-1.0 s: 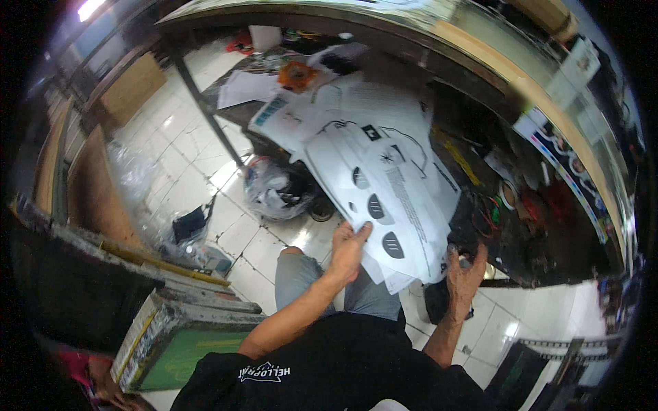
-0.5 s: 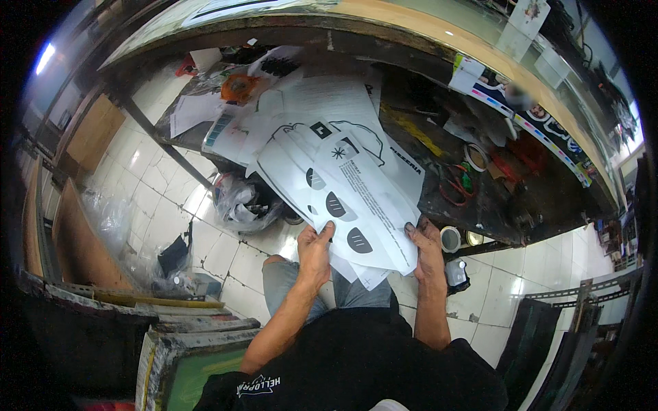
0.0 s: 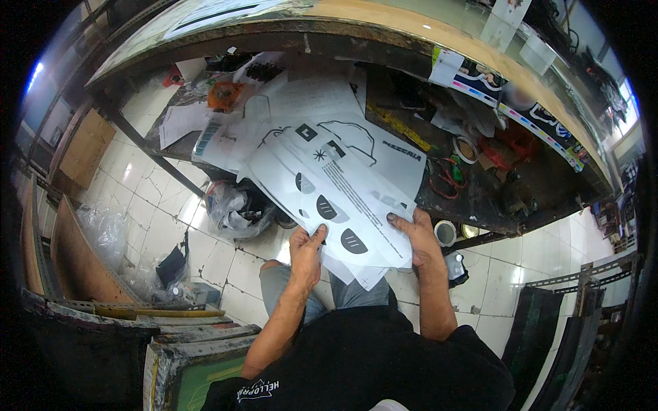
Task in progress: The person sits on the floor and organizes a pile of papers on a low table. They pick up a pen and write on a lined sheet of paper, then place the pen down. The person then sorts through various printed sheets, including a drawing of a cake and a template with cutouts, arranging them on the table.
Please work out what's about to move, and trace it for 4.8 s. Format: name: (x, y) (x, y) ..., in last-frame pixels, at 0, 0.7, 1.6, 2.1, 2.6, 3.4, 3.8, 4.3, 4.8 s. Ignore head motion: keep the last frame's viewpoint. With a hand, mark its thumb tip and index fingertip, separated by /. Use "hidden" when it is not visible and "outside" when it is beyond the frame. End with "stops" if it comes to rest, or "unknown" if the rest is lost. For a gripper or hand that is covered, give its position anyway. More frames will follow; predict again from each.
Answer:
bunch of printed template sheets: (337, 197) (424, 123) (421, 110) (391, 111) (391, 106) stops
stack of lined white papers: (321, 102) (321, 102) (321, 102) (321, 102) (307, 138) (299, 135) (305, 133) (368, 117) hidden
left hand: (325, 227)/(325, 215) (306, 244)/(310, 242) (262, 141)/(257, 129) (275, 99)/(260, 90) (250, 72)/(251, 68) (250, 115)/(246, 104) (256, 128)/(251, 119) (261, 119)/(273, 108) (263, 239)/(263, 220)
right hand: (388, 220)/(387, 207) (455, 156)/(458, 146) (457, 108)/(455, 102) (415, 101)/(424, 95) (359, 155)/(393, 126) (362, 140)/(395, 124) (354, 140)/(342, 135) (405, 138)/(410, 123) (494, 101)/(497, 94)

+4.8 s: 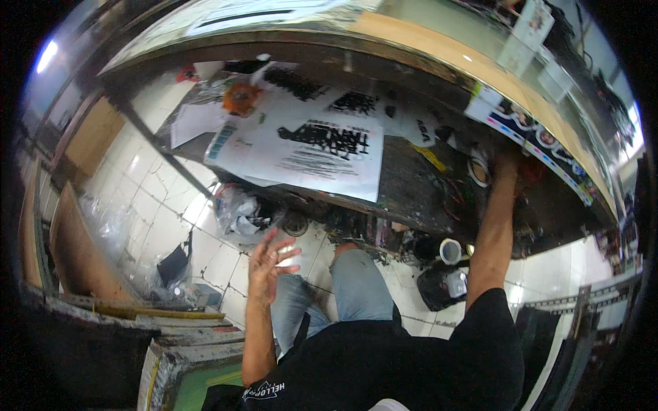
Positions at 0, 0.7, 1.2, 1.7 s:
left hand: (275, 251)/(274, 230) (258, 301)/(251, 290) (301, 320)/(281, 304) (320, 346)/(300, 327)
right hand: (509, 125)/(512, 118) (464, 178)/(474, 163) (517, 47)/(524, 35) unknown

